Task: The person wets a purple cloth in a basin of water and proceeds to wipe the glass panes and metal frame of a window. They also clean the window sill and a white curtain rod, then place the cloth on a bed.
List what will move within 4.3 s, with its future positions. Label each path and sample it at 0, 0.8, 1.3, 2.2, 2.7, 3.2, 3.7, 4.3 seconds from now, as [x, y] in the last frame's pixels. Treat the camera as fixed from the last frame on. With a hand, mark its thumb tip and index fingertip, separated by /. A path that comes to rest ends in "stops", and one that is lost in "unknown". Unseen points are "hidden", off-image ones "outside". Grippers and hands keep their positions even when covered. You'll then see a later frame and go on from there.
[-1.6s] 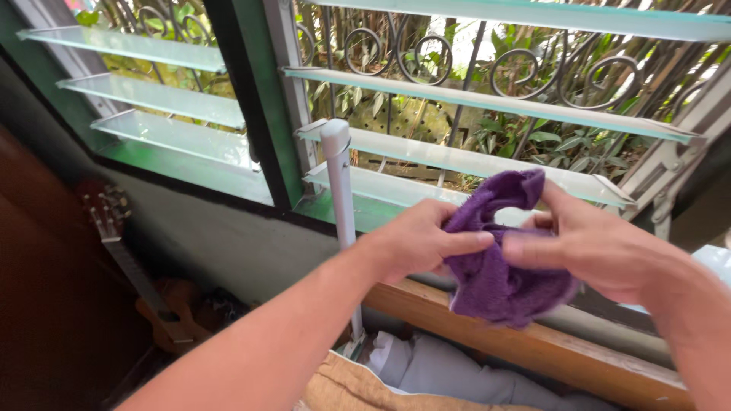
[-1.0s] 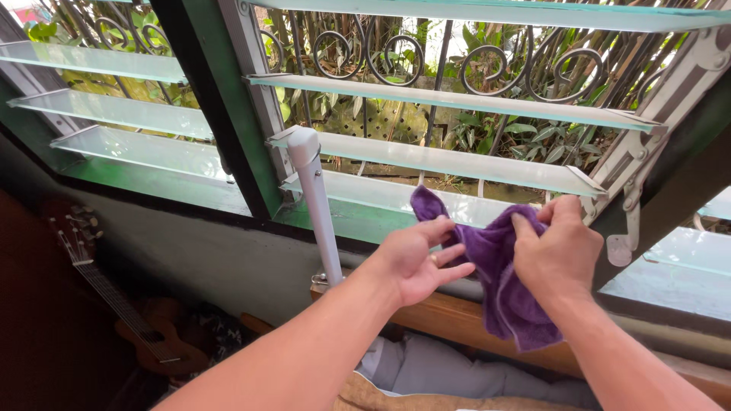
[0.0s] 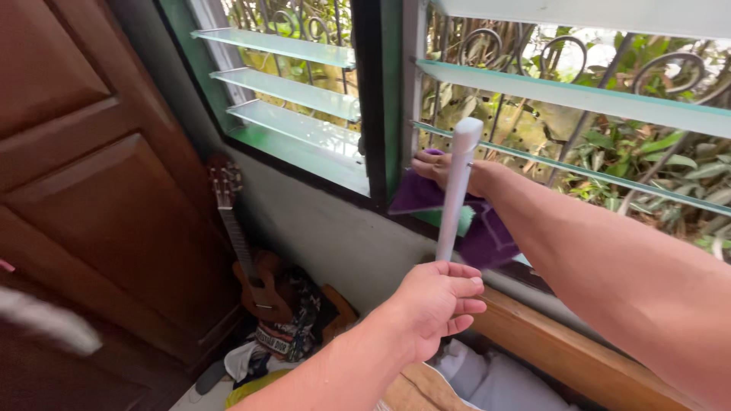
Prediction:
purple cloth: [471, 219] [575, 271] [426, 188] [587, 227] [698, 259] [654, 251] [543, 230] [544, 211]
left hand: [479, 282]/[478, 277] [499, 293]/[498, 288] [452, 281]/[451, 276] [474, 280]/[473, 276] [513, 299]/[510, 296] [509, 294]/[506, 290] [516, 295]/[515, 293] [469, 331]/[469, 325]
right hand: [418, 172]/[412, 169] [507, 195]/[523, 206] [412, 179]/[405, 162] [517, 216]/[498, 199] [597, 216]/[632, 224] [584, 234]/[609, 219] [484, 244]/[483, 209] [447, 200]/[475, 171]

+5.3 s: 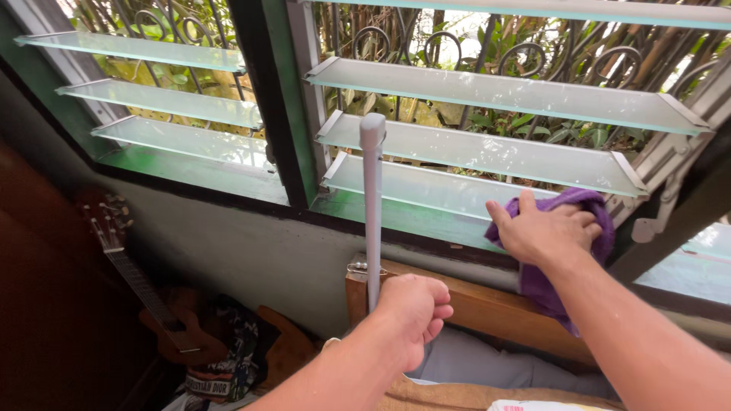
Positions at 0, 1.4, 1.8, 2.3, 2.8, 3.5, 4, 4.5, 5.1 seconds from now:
purple cloth: [560, 234] [510, 261] [500, 245] [592, 265] [559, 260] [394, 199] [541, 210] [539, 224] [403, 191]
left hand: [445, 292]/[444, 288] [471, 242]/[467, 252] [460, 218]/[456, 209] [466, 216]/[458, 209] [433, 256]/[425, 252] [429, 264]/[425, 266] [462, 263]/[456, 263] [457, 263]/[450, 265] [404, 272]/[399, 276]
right hand: [491, 204]/[528, 187] [628, 235]/[624, 217] [530, 260]/[561, 207] [586, 193]/[613, 146] [524, 163]/[549, 178] [362, 150]/[351, 140] [508, 138]/[565, 132] [491, 138]/[508, 173] [359, 123]/[351, 122]

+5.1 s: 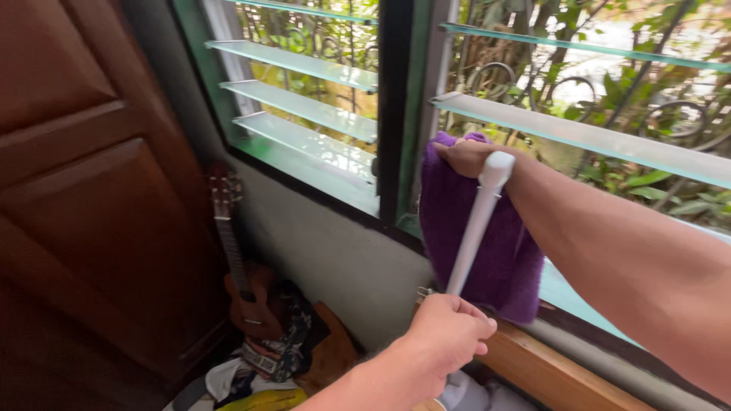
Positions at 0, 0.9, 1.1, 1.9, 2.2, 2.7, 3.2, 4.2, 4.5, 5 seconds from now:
purple cloth: [485, 234] [473, 231] [468, 234] [639, 300] [507, 247] [652, 306] [655, 323] [657, 345] [666, 290] outside
left hand: [491, 324]/[485, 326] [498, 312]/[491, 314] [507, 319]/[501, 320] [514, 333]/[505, 335] [527, 337]/[521, 338] [563, 347]/[555, 346] [580, 342]/[572, 340] [686, 285]/[674, 297] outside outside
right hand: [452, 160]/[444, 158] [423, 174]/[450, 145] [425, 169]/[454, 160] [619, 231]/[598, 198] [466, 186]/[467, 157] [654, 234]/[643, 222] [645, 235]/[656, 220] outside [703, 335]/[725, 290] outside

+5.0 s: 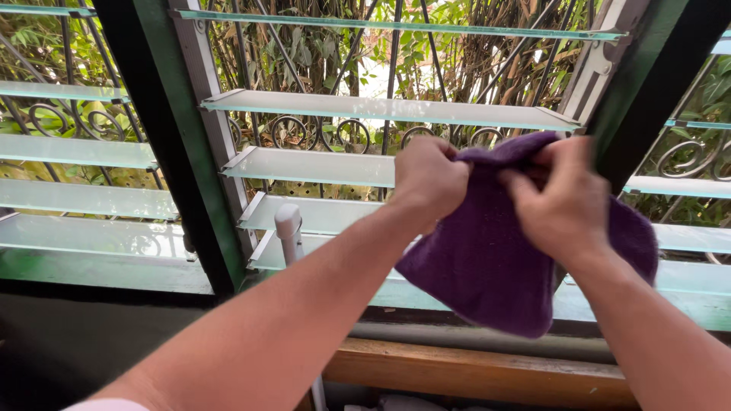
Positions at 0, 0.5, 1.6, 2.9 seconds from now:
purple cloth: [503, 240] [474, 189] [437, 193] [340, 175]
left hand: [475, 169]/[469, 166] [374, 180]/[370, 181] [346, 201]/[350, 206] [223, 195]/[226, 197]
right hand: [517, 169]/[547, 155] [379, 147]/[421, 148] [371, 165]/[364, 157] [227, 173]/[248, 145]

